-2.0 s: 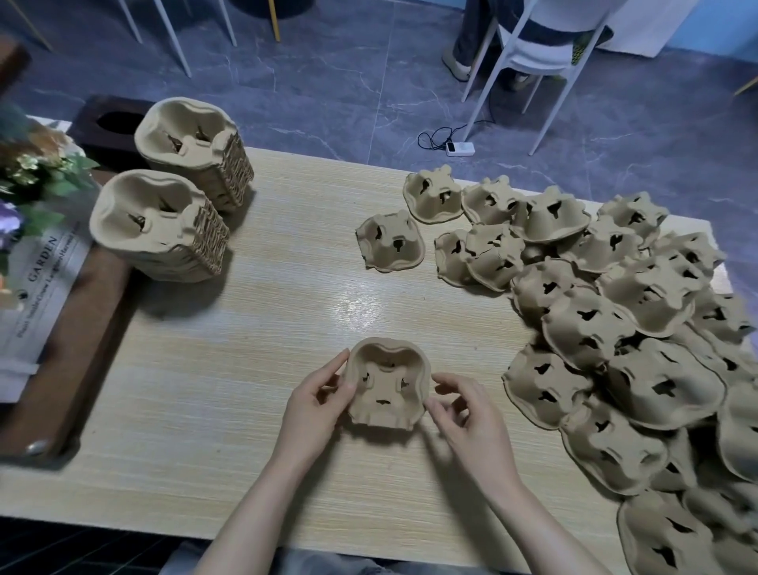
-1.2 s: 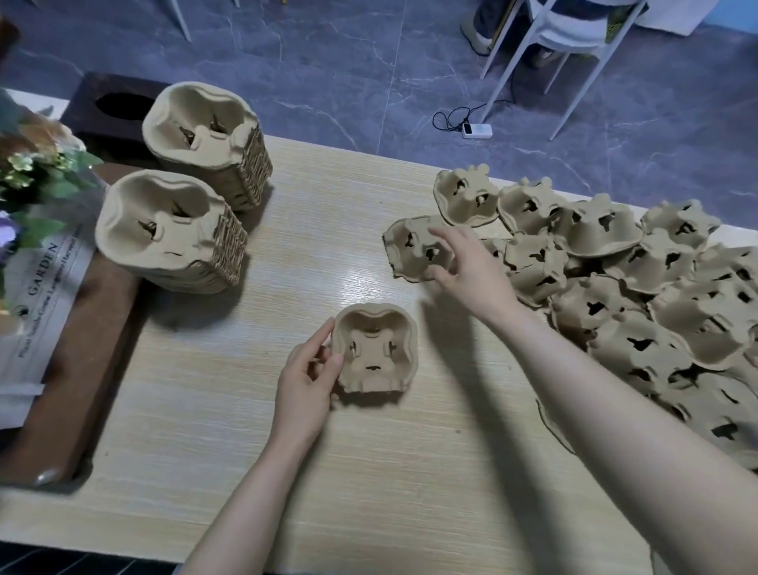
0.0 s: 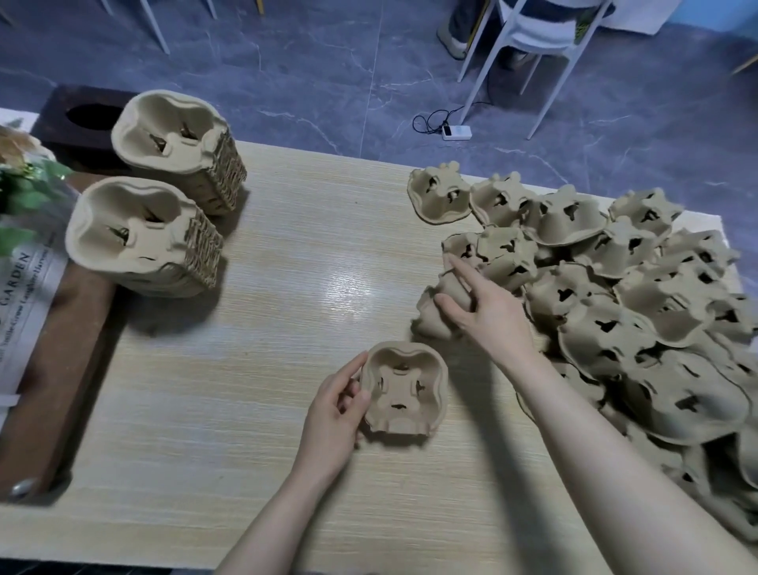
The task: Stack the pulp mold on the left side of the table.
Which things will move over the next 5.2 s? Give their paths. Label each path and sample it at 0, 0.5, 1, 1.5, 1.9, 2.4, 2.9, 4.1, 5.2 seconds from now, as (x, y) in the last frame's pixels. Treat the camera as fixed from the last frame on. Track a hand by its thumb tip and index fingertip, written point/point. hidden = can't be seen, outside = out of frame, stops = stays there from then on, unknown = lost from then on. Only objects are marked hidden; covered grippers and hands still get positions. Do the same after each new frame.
stack of nested pulp molds: (403, 388) (430, 402) (447, 428) (467, 411) (468, 407) (466, 407) (465, 407) (467, 423) (478, 412)
brown pulp mold: (444, 306) (481, 337) (490, 393) (468, 406) (468, 406) (466, 406) (465, 405) hidden hidden
brown pulp mold: (606, 337) (606, 337) (606, 337) (606, 337) (599, 335) (583, 320) (574, 338) (473, 400) (466, 401)
left hand: (368, 390)/(367, 353) (393, 403)/(395, 367) (427, 398)/(426, 363) (436, 399)/(430, 363) (433, 413)/(431, 364) (431, 412)/(429, 364) (429, 411)/(430, 364) (432, 390)/(441, 367) (447, 411)/(438, 365)
right hand: (438, 295)/(449, 252) (497, 344)/(507, 323) (518, 437)/(519, 417) (522, 457)/(508, 426) (603, 360)/(621, 317) (581, 350)/(619, 300) (586, 344)/(614, 310) (518, 458)/(512, 428) (495, 474)/(500, 415)

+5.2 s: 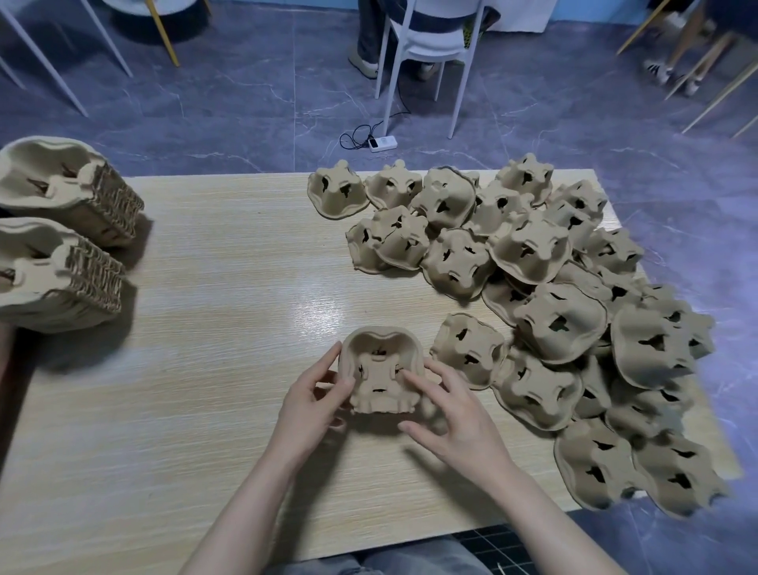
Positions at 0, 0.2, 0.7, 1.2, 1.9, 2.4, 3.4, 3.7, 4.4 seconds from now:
stack of nested pulp molds: (381, 372) (380, 373) (363, 375) (362, 376) (365, 377) (364, 379) (363, 376) (365, 377) (454, 376)
brown pulp mold: (381, 370) (380, 372) (363, 375) (362, 376) (365, 377) (364, 379) hidden hidden hidden
brown pulp mold: (468, 349) (468, 349) (454, 352) (436, 330) (442, 347) (456, 361) (357, 374) (360, 377) (462, 376)
left hand: (353, 377)/(341, 339) (351, 382)/(341, 338) (331, 384)/(320, 345) (329, 383)/(320, 345) (332, 384)/(323, 344) (334, 389)/(322, 350) (335, 373)/(327, 337) (337, 377)/(331, 339) (425, 376)/(417, 336)
right hand: (402, 424)/(402, 371) (411, 408)/(411, 364) (461, 360)/(459, 322) (428, 356)/(462, 299) (445, 348)/(460, 311) (470, 370)/(483, 349) (400, 398)/(415, 369) (393, 401)/(409, 367) (529, 371)/(537, 346)

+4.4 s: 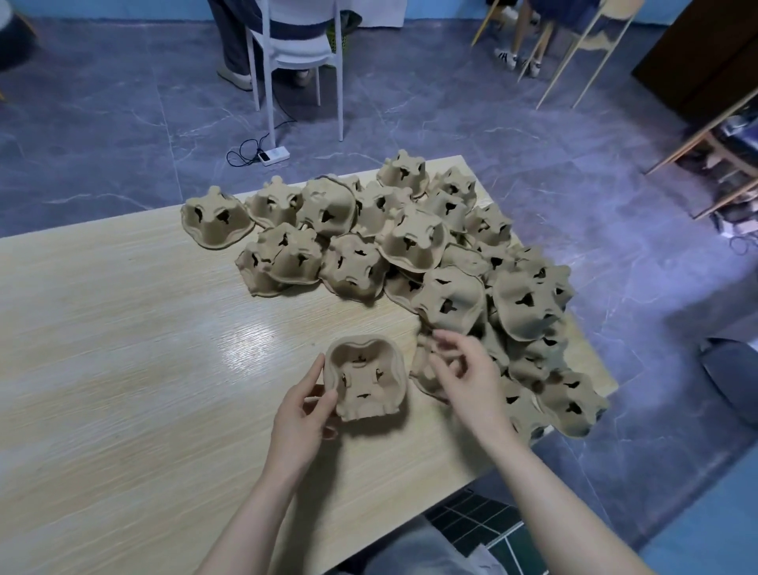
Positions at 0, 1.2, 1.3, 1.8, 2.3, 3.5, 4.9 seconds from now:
stack of nested pulp molds: (366, 378) (356, 385) (353, 388) (353, 412) (352, 402) (353, 387) (349, 391)
brown pulp mold: (366, 378) (356, 385) (353, 388) hidden hidden hidden hidden
brown pulp mold: (449, 300) (430, 302) (418, 309) (354, 365) (354, 385) (352, 385) (347, 391)
brown pulp mold: (436, 365) (436, 365) (436, 365) (436, 365) (436, 365) (445, 367) (389, 359)
left hand: (338, 387)/(323, 349) (323, 393)/(315, 355) (321, 396)/(311, 357) (292, 364)/(320, 374) (311, 388)/(318, 396) (319, 394)/(311, 355) (320, 402)/(317, 353)
right hand: (430, 354)/(431, 330) (463, 295)/(454, 285) (455, 306)/(446, 299) (408, 369)/(395, 369) (403, 367)/(400, 352) (442, 376)/(450, 348) (417, 359)/(425, 353)

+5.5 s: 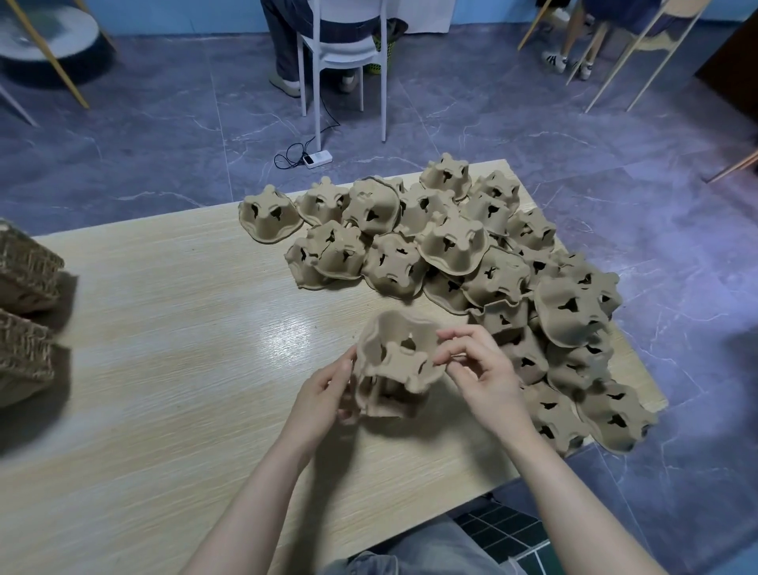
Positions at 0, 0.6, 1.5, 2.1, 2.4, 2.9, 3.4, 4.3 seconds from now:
stack of nested pulp molds: (386, 394) (391, 382) (390, 377) (372, 381) (366, 382) (352, 398) (354, 397) (364, 386)
brown pulp mold: (400, 351) (393, 374) (391, 376) (372, 380) (364, 382) (343, 402) hidden hidden
brown pulp mold: (500, 319) (500, 319) (492, 322) (443, 351) (425, 343) (379, 354) (356, 383) (363, 385)
brown pulp mold: (497, 279) (497, 279) (497, 279) (497, 279) (497, 279) (497, 279) (497, 279) (426, 319)
left hand: (349, 356)/(366, 342) (358, 372)/(363, 382) (361, 383)/(352, 340) (338, 388)/(337, 343) (332, 391)/(337, 346) (315, 365)/(338, 344) (331, 374)/(331, 349) (333, 386)/(322, 351)
right hand: (448, 362)/(435, 365) (436, 383)/(421, 379) (509, 321)/(498, 308) (473, 343)/(464, 331) (450, 360)/(442, 350) (401, 394)/(394, 387) (386, 420)/(376, 415) (429, 351)/(428, 333)

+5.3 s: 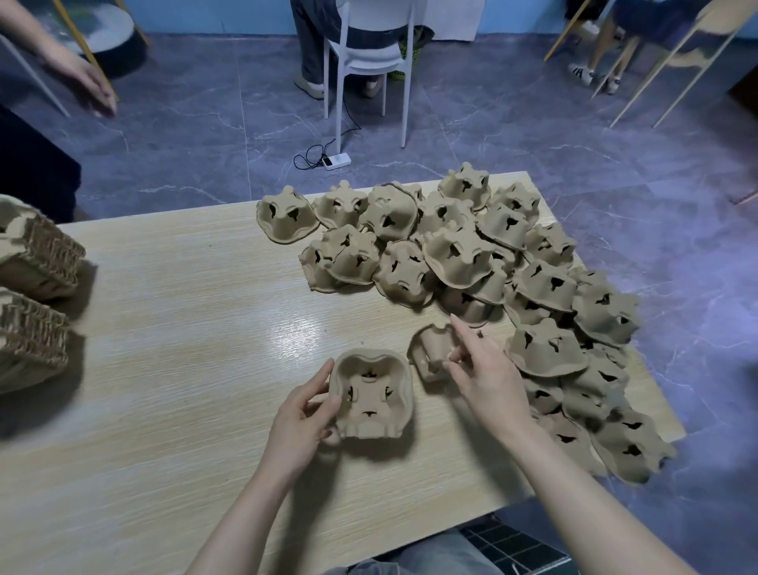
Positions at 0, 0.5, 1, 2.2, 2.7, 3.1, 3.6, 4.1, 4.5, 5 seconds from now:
stack of nested pulp molds: (371, 395) (371, 393) (371, 394) (372, 397) (391, 376) (391, 376) (391, 376) (391, 378) (387, 390) (392, 379)
brown pulp mold: (438, 351) (445, 379) (443, 357) (370, 396) (391, 376) (391, 374) (392, 375) (391, 377) hidden hidden
brown pulp mold: (457, 255) (457, 255) (457, 255) (457, 255) (457, 255) (458, 253) (471, 273) (440, 307) (399, 368) (393, 377)
left hand: (339, 393)/(332, 357) (340, 390)/(336, 354) (337, 394)/(344, 358) (343, 395)/(328, 352) (359, 381)/(353, 344) (358, 379)/(352, 343) (357, 380)/(354, 341) (358, 377)/(358, 340) (348, 357)/(361, 338) (356, 373)/(353, 339)
right hand: (443, 363)/(450, 313) (459, 368)/(458, 352) (466, 361)/(460, 352) (408, 405)/(408, 400) (456, 242)/(470, 210) (454, 265)/(476, 206) (468, 267)/(489, 247) (461, 343)/(468, 319) (424, 406)/(425, 390) (426, 407)/(430, 375)

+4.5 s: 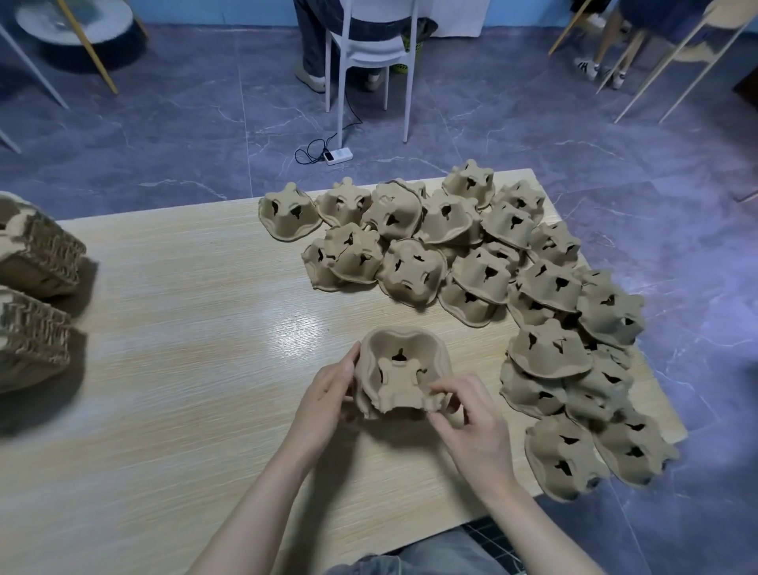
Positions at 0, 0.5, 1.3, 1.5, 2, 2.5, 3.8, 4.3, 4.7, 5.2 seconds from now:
stack of nested pulp molds: (391, 391) (396, 380) (433, 387) (434, 387) (433, 387) (432, 388) (402, 380) (399, 395) (403, 382) (435, 383)
brown pulp mold: (403, 369) (397, 378) (435, 387) (436, 387) (436, 387) (435, 387) (403, 380) hidden hidden hidden
brown pulp mold: (550, 349) (550, 349) (550, 349) (553, 349) (544, 351) (540, 344) (479, 340) (414, 373) (407, 381) (442, 384)
left hand: (352, 358)/(365, 338) (360, 374)/(356, 339) (402, 387)/(395, 343) (403, 390)/(396, 347) (402, 390)/(397, 350) (400, 390)/(395, 348) (370, 382)/(362, 345) (360, 362)/(368, 340) (374, 375)/(362, 338) (408, 391)/(398, 342)
right hand: (428, 408)/(430, 392) (430, 409)/(434, 377) (520, 368)/(528, 344) (548, 335)/(568, 313) (527, 358)/(557, 311) (538, 360)/(559, 303) (492, 377)/(506, 366) (430, 418)/(440, 403) (445, 410)/(450, 388) (458, 416)/(474, 382)

